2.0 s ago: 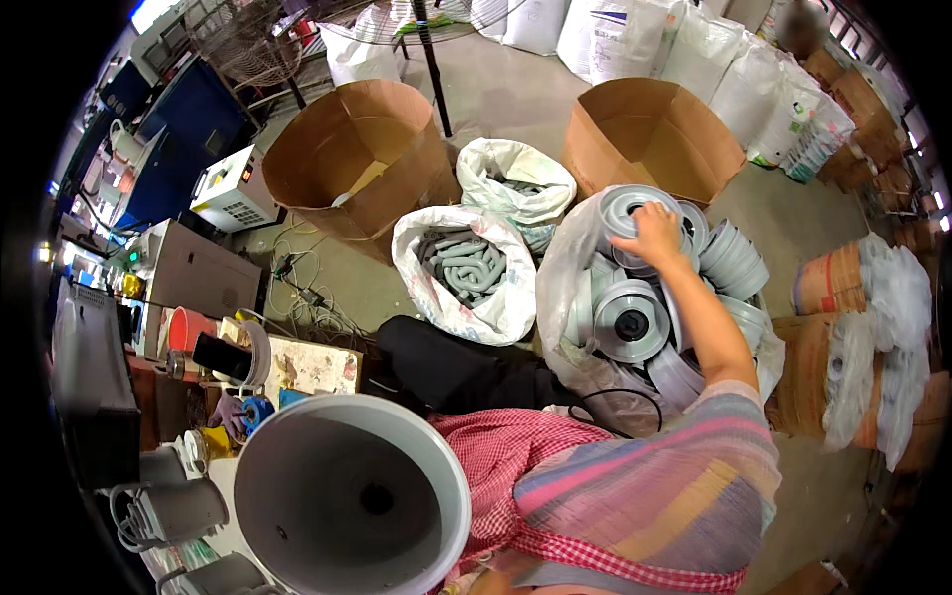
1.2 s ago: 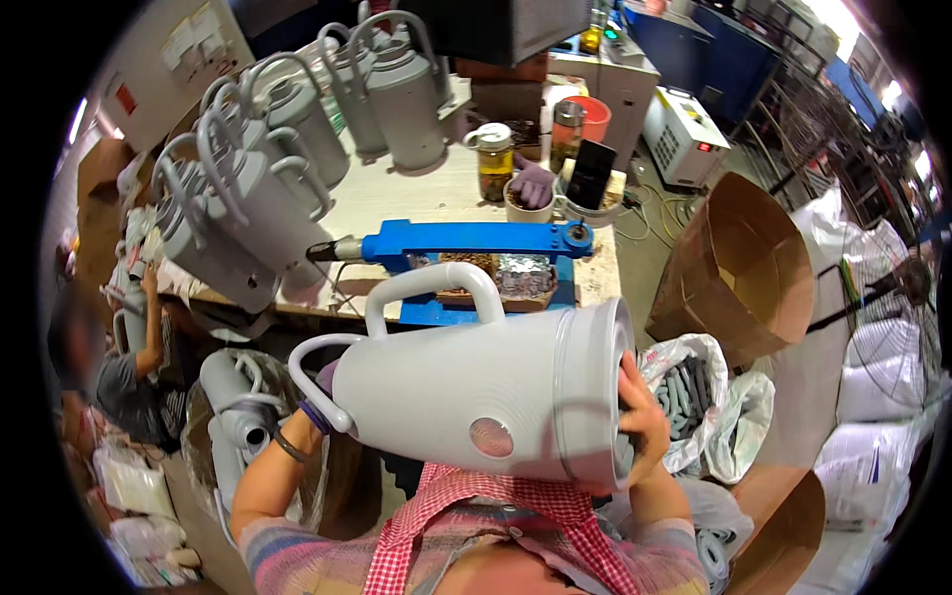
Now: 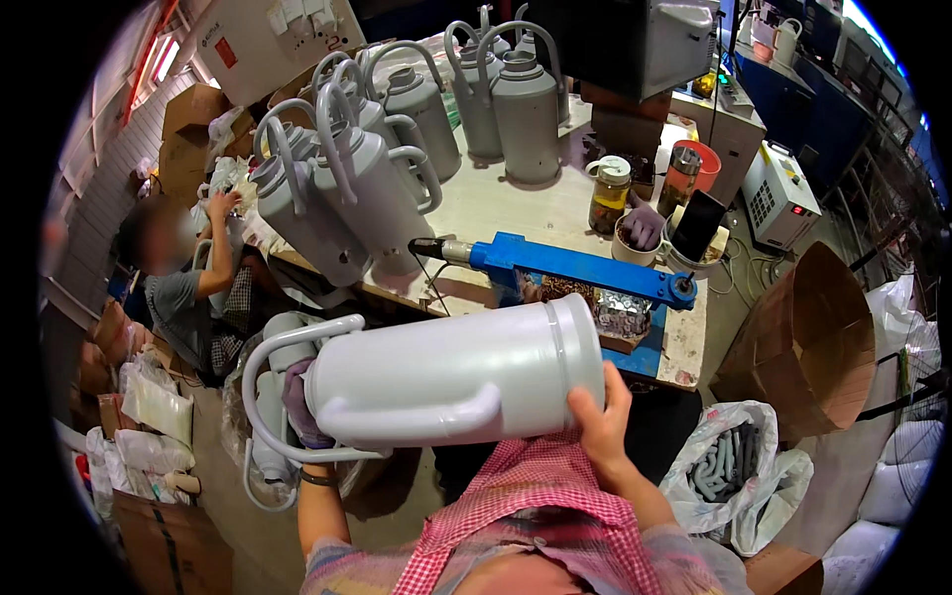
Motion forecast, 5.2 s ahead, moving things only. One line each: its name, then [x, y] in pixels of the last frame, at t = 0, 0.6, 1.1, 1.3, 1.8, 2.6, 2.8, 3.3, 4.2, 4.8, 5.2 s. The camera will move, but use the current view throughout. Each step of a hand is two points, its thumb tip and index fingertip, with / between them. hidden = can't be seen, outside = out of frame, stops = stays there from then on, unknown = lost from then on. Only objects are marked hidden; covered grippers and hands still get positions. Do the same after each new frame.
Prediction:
grey plastic thermos shell: [446, 379] [423, 383] [426, 378] [429, 356] [414, 354] [256, 335] [269, 308] [305, 273] [263, 260] [313, 231] [324, 222]
round grey plastic base cap: [585, 361] [554, 374] [565, 351] [561, 320] [544, 313] [357, 294] [321, 320] [330, 297] [291, 272] [329, 263] hidden
grey plastic thermos shell: [369, 193] [369, 193] [369, 193] [369, 193] [369, 193] [369, 193] [369, 193] [354, 206] [356, 157] stops
grey plastic thermos shell: [422, 126] [422, 126] [422, 126] [422, 126] [422, 126] [422, 126] [422, 126] [422, 126] [422, 126] [427, 125] [479, 128]
left hand: [336, 388]/[315, 361] [318, 386]/[317, 363] [283, 388]/[287, 373] [289, 386]/[295, 374] [269, 387]/[271, 373] [146, 352]/[148, 332] [218, 279]/[210, 265] [259, 219]/[248, 212] [223, 220]/[215, 212] [281, 166]/[273, 159] [278, 241]/[300, 210]
right hand: [554, 414]/[575, 388] [540, 467]/[552, 404] [634, 291]/[565, 253] [601, 334]/[581, 280] [555, 363]/[536, 315] [411, 279]/[428, 238] [410, 214]/[438, 171] [357, 222]/[390, 192] [349, 115]/[357, 105] [426, 14]/[426, 32] [683, 9]/[672, 32]

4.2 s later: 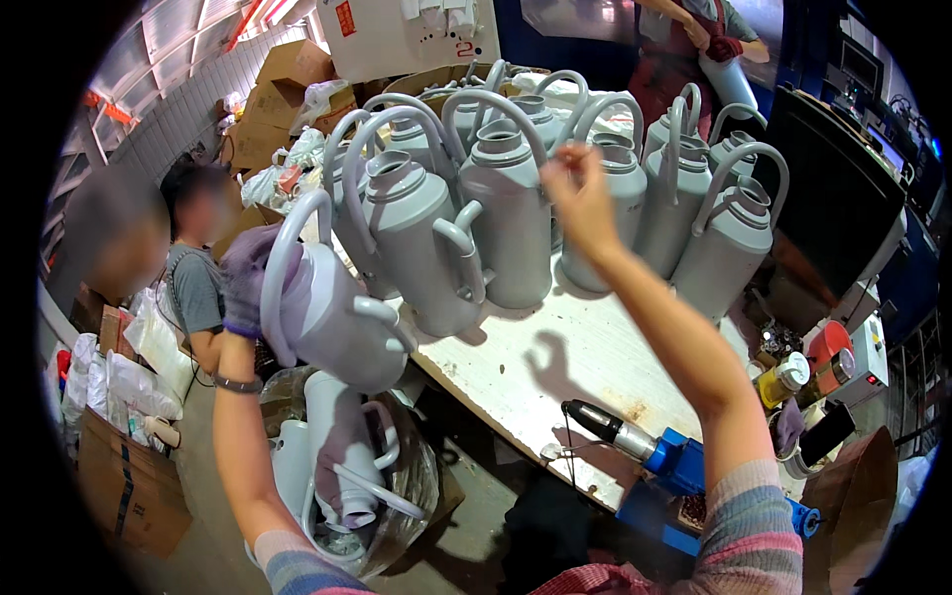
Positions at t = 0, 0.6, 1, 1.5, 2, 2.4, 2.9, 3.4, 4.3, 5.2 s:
grey plastic thermos shell: [339, 320] [421, 305] [448, 312] stops
round grey plastic base cap: [385, 375] [451, 387] hidden hidden hidden hidden hidden hidden hidden hidden
grey plastic thermos shell: [613, 208] [632, 230] [727, 294] outside outside [775, 584] [756, 588] stops
left hand: [292, 253]/[281, 233] [411, 205]/[399, 187] [408, 400]/[444, 325] outside/[713, 580] [698, 496]/[695, 484] [800, 517]/[799, 508] [818, 514]/[819, 505] [814, 516]/[819, 504] [716, 515]/[714, 503] [777, 504]/[780, 493]
right hand: [540, 169]/[550, 156] [708, 84]/[698, 109] unknown

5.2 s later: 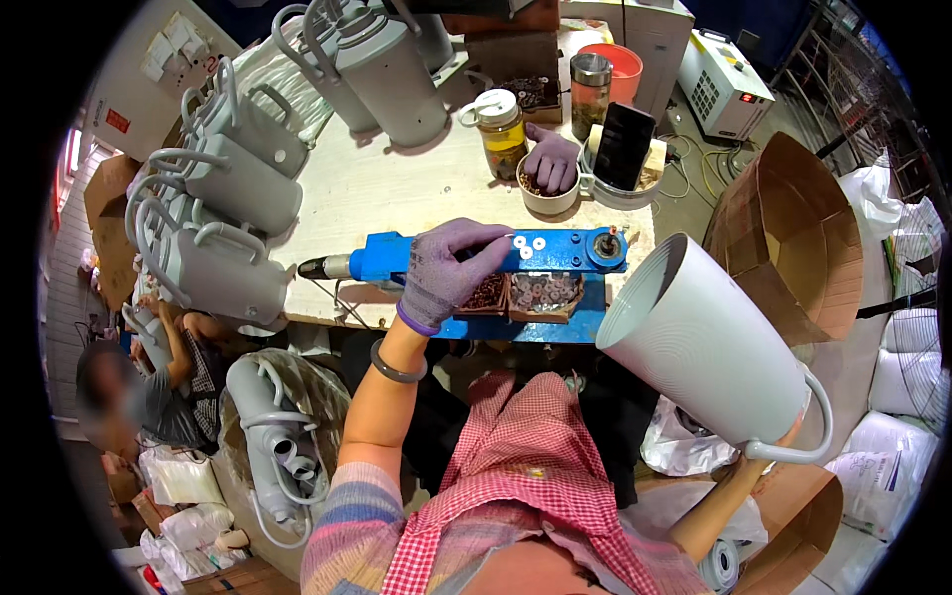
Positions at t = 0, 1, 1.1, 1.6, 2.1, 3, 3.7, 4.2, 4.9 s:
grey plastic thermos shell: [707, 345] [706, 297] [717, 291] [685, 274] [526, 256] [522, 252] [525, 254] [544, 248] [545, 248]
left hand: [509, 247]/[511, 233] [602, 251]/[608, 220] [609, 246]/[611, 218] [551, 269]/[556, 231] [404, 285]/[422, 296] [389, 304]/[395, 286] [395, 294]/[403, 294] [413, 291]/[423, 282] [379, 295]/[398, 266]
right hand: [801, 418]/[793, 394] [833, 338]/[820, 319] [839, 335]/[823, 314] [817, 305]/[802, 288] [680, 255]/[672, 232] [669, 255]/[663, 230] [675, 260]/[669, 234] [693, 258]/[686, 233] [702, 250]/[685, 231]

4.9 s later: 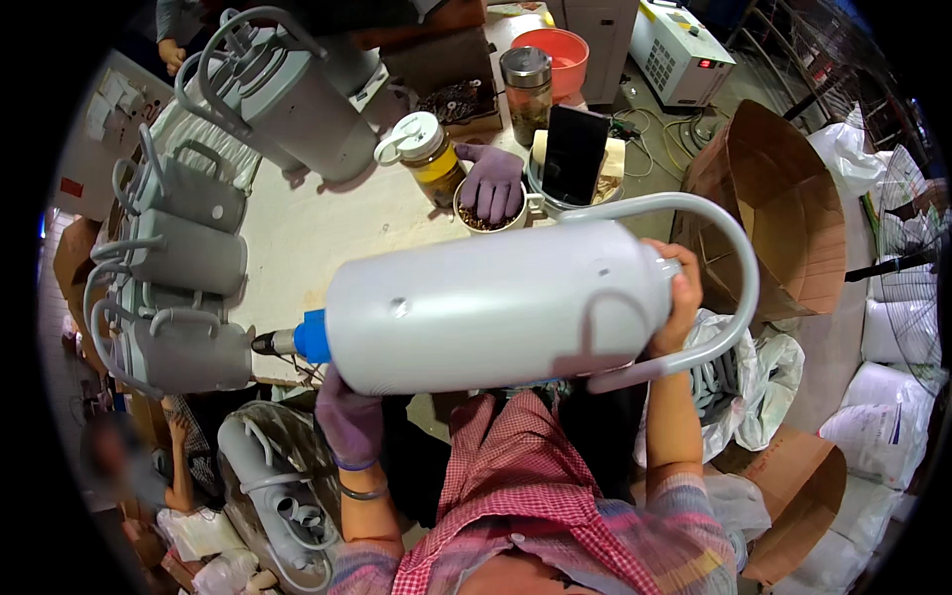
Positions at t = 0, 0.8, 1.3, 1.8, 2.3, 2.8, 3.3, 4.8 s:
grey plastic thermos shell: [495, 308] [704, 340] [681, 352] [676, 338] [557, 313] [476, 314] [475, 307] [437, 290]
left hand: [328, 386]/[343, 343] [550, 325]/[545, 298] [554, 290]/[556, 274] [552, 323]/[559, 259] [397, 360]/[421, 341] [342, 362]/[363, 363] [341, 358]/[358, 357] [316, 344]/[317, 322]
right hand: [679, 277]/[659, 251] [792, 350]/[777, 331] [775, 365]/[763, 347] [781, 357]/[769, 339] [739, 287]/[720, 257] [652, 297]/[644, 262] [650, 290]/[643, 257] [739, 417]/[752, 409]

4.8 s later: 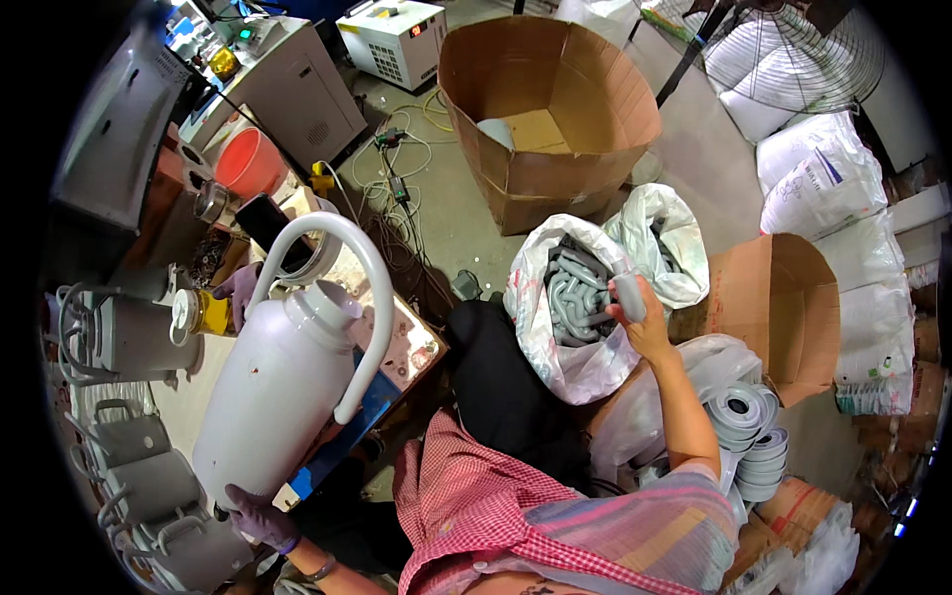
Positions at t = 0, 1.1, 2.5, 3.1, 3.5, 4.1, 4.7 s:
grey plastic thermos shell: [278, 399] [259, 414] [247, 417] [249, 419] [238, 441] [371, 344] [387, 327]
curved grey plastic handle: [629, 295] [154, 357] [173, 375] [185, 390] [178, 389] [344, 236] [401, 239]
left hand: [226, 489]/[228, 475] [235, 460]/[241, 448] [238, 457]/[242, 446] [241, 461]/[243, 450] [231, 489]/[220, 471] [294, 425]/[288, 420] [278, 360]/[270, 347]
right hand: [609, 305]/[617, 288] [153, 373]/[142, 336] [171, 387]/[171, 359] [188, 401]/[181, 374] [179, 402]/[176, 371] [349, 249]/[342, 225] [415, 257]/[394, 228]

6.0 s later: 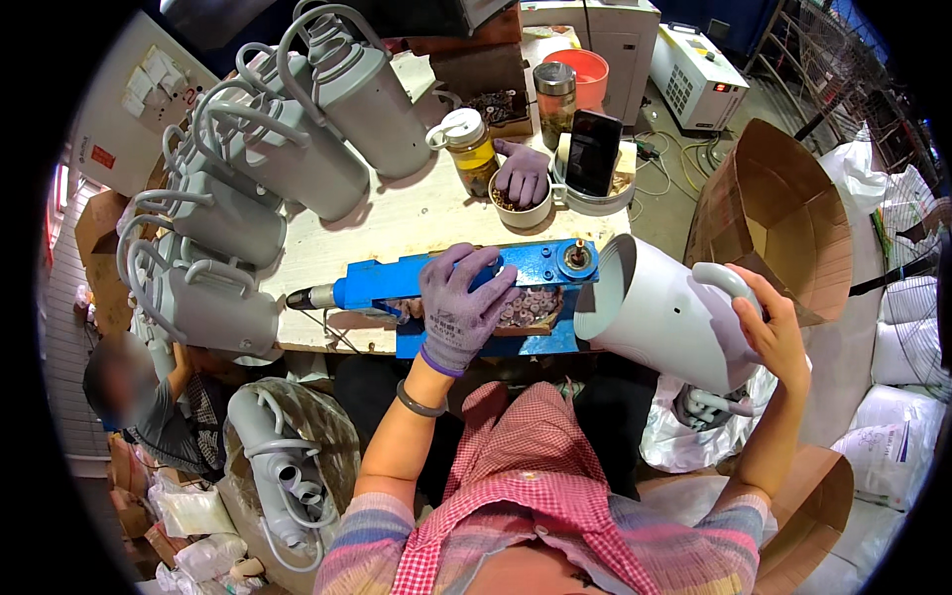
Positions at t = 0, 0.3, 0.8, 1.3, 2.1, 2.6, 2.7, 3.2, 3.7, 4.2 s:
grey plastic thermos shell: [669, 317] [671, 316] [668, 298] [614, 259] [600, 260] [601, 264] [602, 267] [688, 306] [643, 496] [599, 438]
curved grey plastic handle: [733, 283] [728, 283] [721, 235] [626, 186] [622, 240] [623, 235] [622, 234] [709, 232] [693, 396] [602, 321]
round grey plastic base cap: hidden hidden hidden hidden hidden hidden hidden hidden [746, 570] [774, 554]
left hand: [513, 295]/[512, 274] [567, 258]/[565, 242] [576, 256]/[577, 237] [540, 252]/[553, 263] [558, 261]/[559, 271] [556, 253]/[571, 264] [555, 252]/[570, 266] [525, 368]/[512, 268] [581, 449]/[594, 422] [505, 400]/[511, 370]
right hand: [736, 299]/[731, 270] [732, 301]/[728, 272] [728, 244]/[721, 230] [624, 192]/[633, 184] [605, 245]/[644, 235] [602, 242]/[647, 236] [603, 238]/[647, 233] [716, 221]/[720, 246] [759, 446]/[764, 436] [767, 543]/[779, 542]

